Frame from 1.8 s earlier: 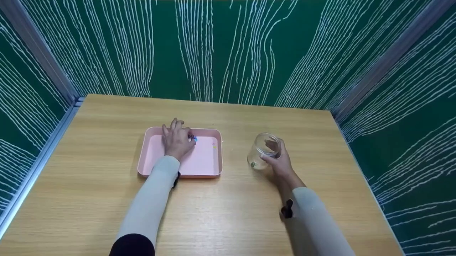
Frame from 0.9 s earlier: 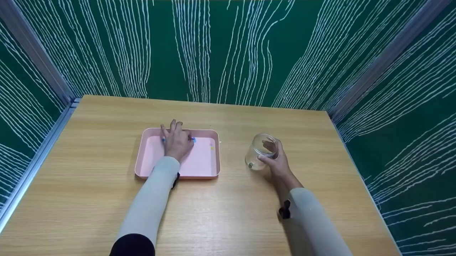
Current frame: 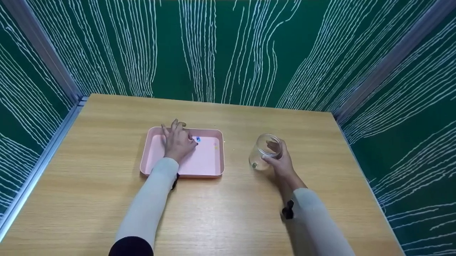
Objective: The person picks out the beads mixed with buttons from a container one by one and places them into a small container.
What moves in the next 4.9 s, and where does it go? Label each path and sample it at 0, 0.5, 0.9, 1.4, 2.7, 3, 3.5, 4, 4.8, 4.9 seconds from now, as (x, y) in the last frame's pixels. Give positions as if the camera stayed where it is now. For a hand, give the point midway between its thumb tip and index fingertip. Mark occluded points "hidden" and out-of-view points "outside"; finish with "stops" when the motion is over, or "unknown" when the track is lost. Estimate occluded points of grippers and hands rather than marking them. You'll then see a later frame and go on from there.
pale green bead: hidden hidden hidden hidden (192, 138) (198, 141) (204, 142) (209, 145) (217, 146) (219, 146)
left hand: (202, 140) (202, 141) (202, 139) (200, 140) (203, 140) (205, 140) (211, 141) (218, 145) (226, 146) (227, 146)

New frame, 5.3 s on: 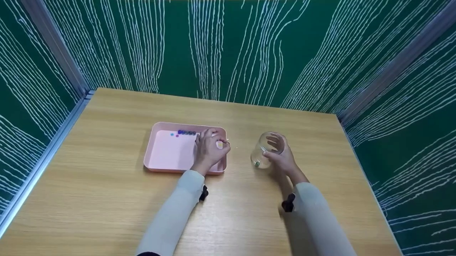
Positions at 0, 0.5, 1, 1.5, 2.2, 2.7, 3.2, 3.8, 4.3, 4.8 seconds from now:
pale green bead: (228, 143) (234, 145) (241, 141) (250, 139) (261, 140) (265, 141) (266, 142) (265, 141) hidden hidden
left hand: (235, 143) (242, 143) (249, 140) (258, 139) (270, 139) (273, 141) (273, 142) (273, 140) (262, 139) (250, 139)

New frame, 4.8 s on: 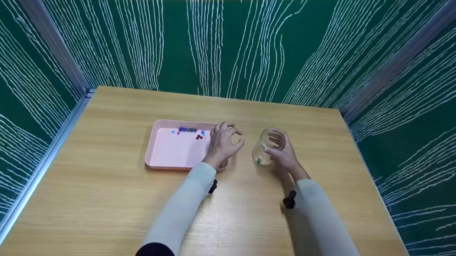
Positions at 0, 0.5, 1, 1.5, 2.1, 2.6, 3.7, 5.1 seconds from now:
left hand: (251, 136) (236, 132) (223, 133) (210, 131) (197, 130) (192, 130) (191, 132) (198, 136)

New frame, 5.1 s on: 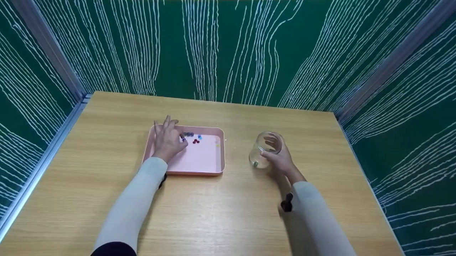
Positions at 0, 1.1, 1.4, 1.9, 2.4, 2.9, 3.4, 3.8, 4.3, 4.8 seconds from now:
purple bead: (183, 139) (197, 142) (202, 142) (209, 144) (215, 146) (222, 147) (230, 145) (239, 145) (249, 143) (258, 141)
left hand: (195, 140) (207, 142) (211, 143) (217, 144) (224, 146) (231, 147) (240, 145) (249, 144) (259, 141) (268, 140)

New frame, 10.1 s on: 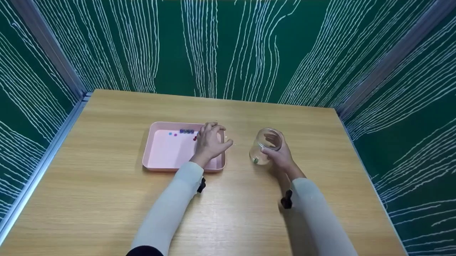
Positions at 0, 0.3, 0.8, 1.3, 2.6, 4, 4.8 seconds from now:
left hand: (238, 134) (230, 130) (215, 130) (199, 130) (194, 133) stops

